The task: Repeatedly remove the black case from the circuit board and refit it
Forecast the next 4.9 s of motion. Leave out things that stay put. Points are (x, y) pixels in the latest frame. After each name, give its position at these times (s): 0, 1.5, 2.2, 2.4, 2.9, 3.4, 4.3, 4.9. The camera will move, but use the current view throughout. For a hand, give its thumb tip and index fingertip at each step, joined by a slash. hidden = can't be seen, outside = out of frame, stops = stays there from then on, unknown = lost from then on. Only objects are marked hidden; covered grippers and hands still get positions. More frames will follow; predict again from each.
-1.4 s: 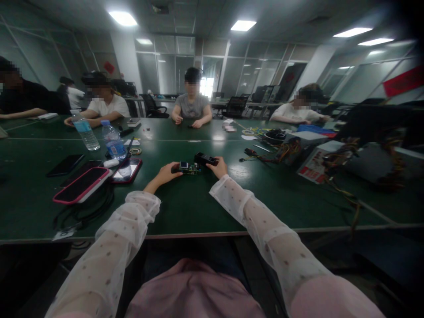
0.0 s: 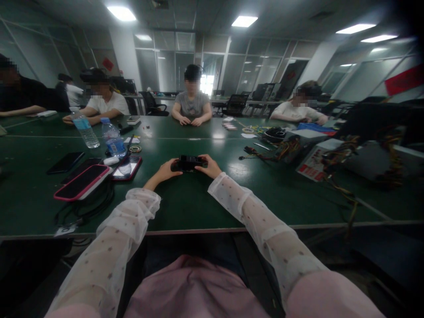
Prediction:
left hand: (182, 173)/(180, 159) (184, 170)/(182, 164) (184, 174)/(184, 163) (184, 175)/(184, 162) (184, 175)/(184, 163) (184, 173)/(183, 165) (177, 162)/(179, 162) (176, 168)/(177, 163)

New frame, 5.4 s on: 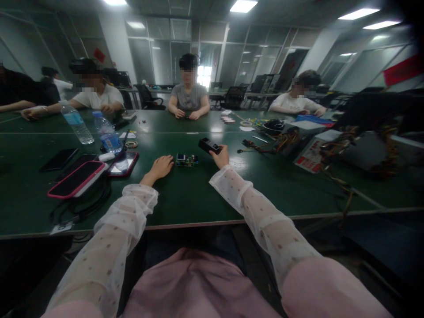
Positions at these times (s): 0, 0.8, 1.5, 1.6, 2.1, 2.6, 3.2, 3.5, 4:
black plastic case: (211, 147) (210, 150) (207, 146) (201, 145) (192, 154) (189, 160) (190, 159) (191, 157) (206, 144)
right hand: (210, 152)/(218, 145) (210, 154)/(218, 147) (207, 151)/(214, 145) (203, 150)/(208, 143) (194, 160)/(197, 149) (193, 167)/(194, 156) (194, 165)/(194, 155) (194, 163)/(196, 153) (205, 149)/(212, 143)

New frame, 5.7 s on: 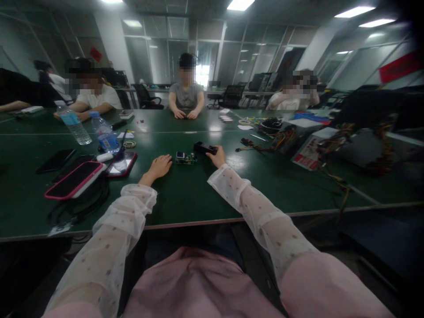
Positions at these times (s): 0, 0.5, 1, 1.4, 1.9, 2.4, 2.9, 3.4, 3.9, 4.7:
black plastic case: (205, 149) (191, 151) (189, 155) (189, 158) (189, 158) (189, 159) (189, 158) (189, 158) (190, 156) (203, 149)
right hand: (206, 154)/(213, 146) (194, 156)/(198, 146) (193, 161)/(196, 151) (193, 164)/(194, 154) (194, 164)/(194, 153) (194, 164)/(193, 153) (194, 164)/(194, 153) (194, 163)/(194, 153) (194, 161)/(195, 151) (204, 153)/(209, 145)

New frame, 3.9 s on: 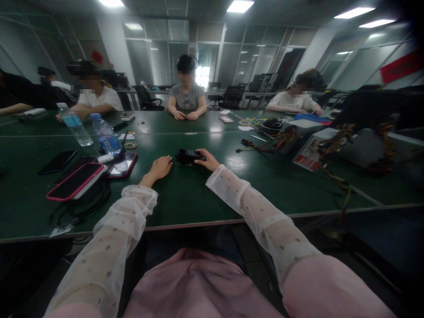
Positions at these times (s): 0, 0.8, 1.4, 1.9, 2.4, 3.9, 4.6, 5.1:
black plastic case: (190, 157) (204, 150) (203, 152) (194, 150) (190, 157) (189, 161) (189, 159) (192, 152)
right hand: (195, 162)/(195, 152) (204, 154)/(210, 146) (205, 157)/(210, 149) (197, 156)/(200, 147) (194, 162)/(196, 152) (194, 166)/(194, 155) (194, 165)/(195, 154) (197, 158)/(199, 149)

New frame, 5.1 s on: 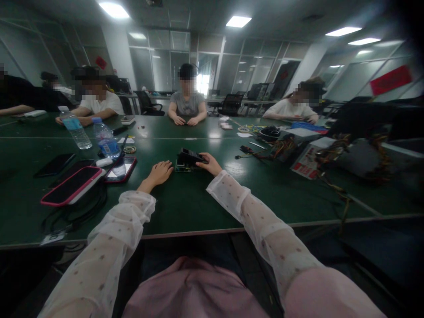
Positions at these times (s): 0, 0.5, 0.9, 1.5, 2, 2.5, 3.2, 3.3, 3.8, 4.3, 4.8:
black plastic case: (191, 158) (202, 157) (202, 159) (191, 160) (189, 165) stops
right hand: (197, 164)/(199, 156) (204, 162)/(209, 155) (204, 165)/(209, 156) (195, 166)/(197, 155) (193, 173)/(195, 162) stops

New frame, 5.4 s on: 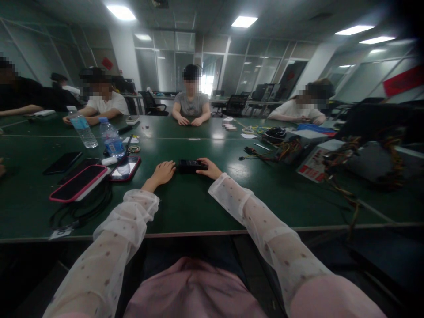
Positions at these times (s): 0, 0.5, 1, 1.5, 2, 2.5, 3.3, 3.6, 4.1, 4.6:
black plastic case: (191, 165) (192, 165) (193, 162) (204, 154) (203, 158) (204, 157) (194, 160) (194, 161) stops
right hand: (197, 172)/(197, 161) (196, 172)/(198, 161) (198, 169)/(200, 158) (205, 161)/(212, 154) (206, 163)/(212, 156) (205, 162)/(212, 156) (198, 166)/(201, 156) (197, 167)/(201, 157) (197, 167)/(201, 157) (196, 170)/(200, 159)

